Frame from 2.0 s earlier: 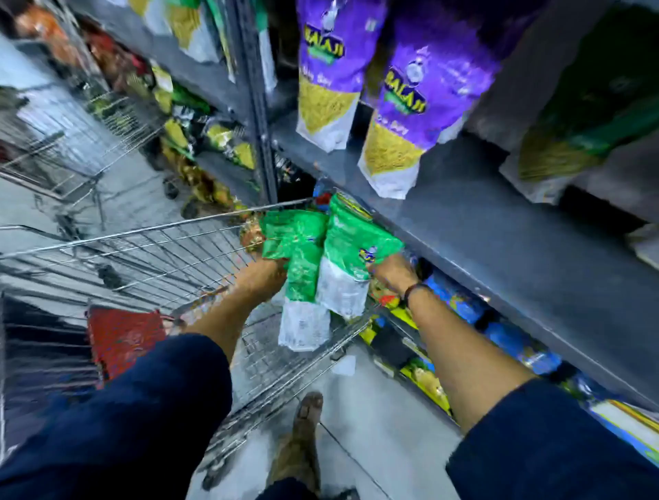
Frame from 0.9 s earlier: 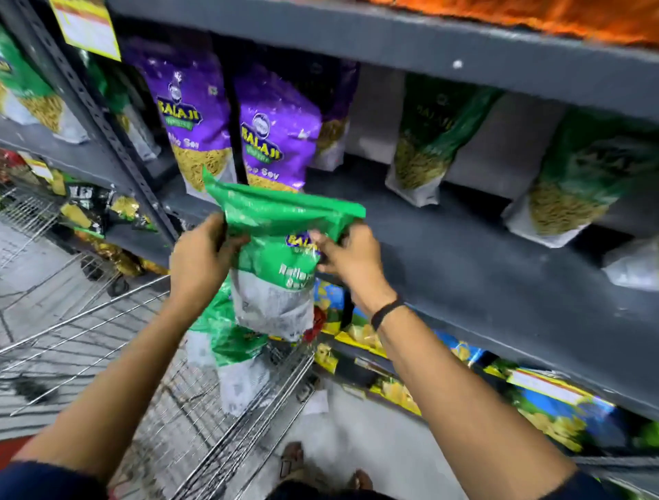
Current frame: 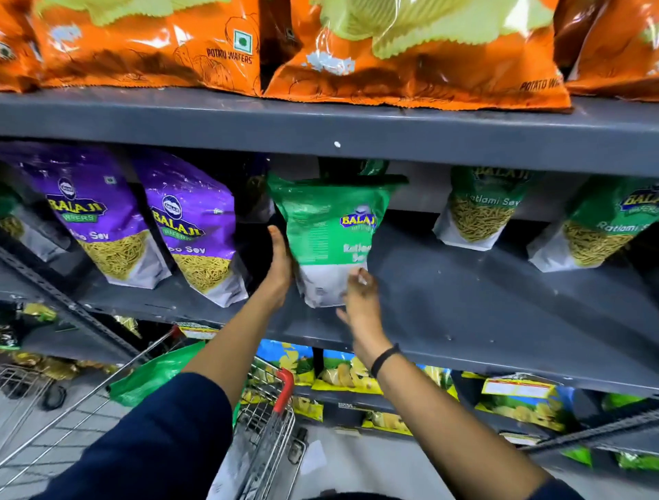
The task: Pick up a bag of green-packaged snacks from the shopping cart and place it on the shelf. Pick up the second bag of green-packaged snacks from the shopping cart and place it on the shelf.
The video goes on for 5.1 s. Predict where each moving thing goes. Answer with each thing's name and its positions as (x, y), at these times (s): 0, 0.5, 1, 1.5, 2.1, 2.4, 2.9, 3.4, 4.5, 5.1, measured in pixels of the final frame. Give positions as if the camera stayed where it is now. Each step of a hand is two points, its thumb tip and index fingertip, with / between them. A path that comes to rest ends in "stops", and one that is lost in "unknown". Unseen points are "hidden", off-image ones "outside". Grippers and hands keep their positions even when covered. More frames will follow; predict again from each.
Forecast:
green Balaji snack bag: (329, 239) (341, 229) (332, 234) stops
green Balaji snack bag: (233, 454) (233, 454) (233, 454) (214, 436) (221, 440) (191, 427) (381, 326) (475, 239) (458, 238) (458, 238)
left hand: (269, 229)/(305, 234) (304, 238)/(315, 245) (249, 309)/(265, 316) (158, 481)/(166, 493) (185, 461)/(180, 454) (146, 452)/(143, 441) (357, 351)/(345, 321) (457, 236)/(444, 241) (430, 257)/(430, 258) (131, 395)/(153, 398)
right hand: (347, 264)/(340, 275) (378, 254)/(364, 257) (369, 282)/(361, 290) (221, 398)/(218, 408) (181, 416)/(211, 405) (165, 408)/(184, 393) (414, 310)/(417, 312) (532, 226)/(528, 225) (534, 298)/(530, 296) (225, 348)/(217, 354)

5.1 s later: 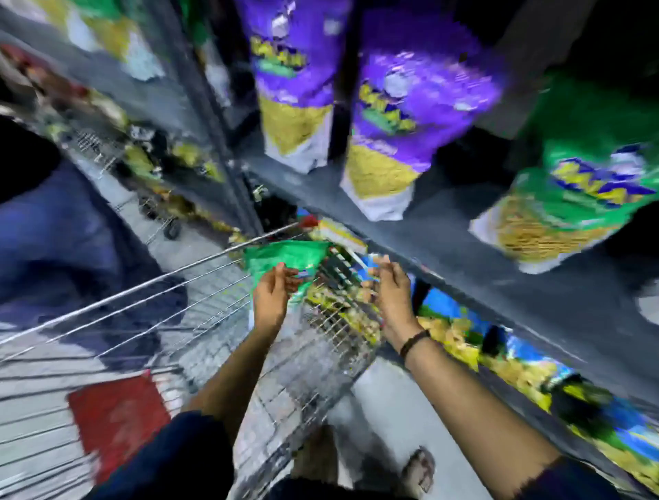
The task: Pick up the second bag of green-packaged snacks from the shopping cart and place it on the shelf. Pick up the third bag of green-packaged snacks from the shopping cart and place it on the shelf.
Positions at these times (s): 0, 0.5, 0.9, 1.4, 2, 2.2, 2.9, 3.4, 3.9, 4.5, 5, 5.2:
green Balaji snack bag: (649, 301) (649, 301) (649, 301) (649, 301) (649, 301) (649, 301) (649, 301) (649, 301) (649, 301) outside outside outside
green Balaji snack bag: (288, 276) (282, 283) (283, 301) (416, 318) outside outside outside outside outside outside stops
left hand: (271, 269)/(288, 279) (269, 276)/(252, 274) (259, 304)/(254, 308) (429, 323)/(416, 299) outside outside outside outside outside outside outside (567, 291)/(549, 292)
right hand: (367, 263)/(359, 266) (295, 249)/(299, 248) (294, 282)/(308, 275) (516, 301)/(535, 280) outside outside outside outside outside outside outside outside

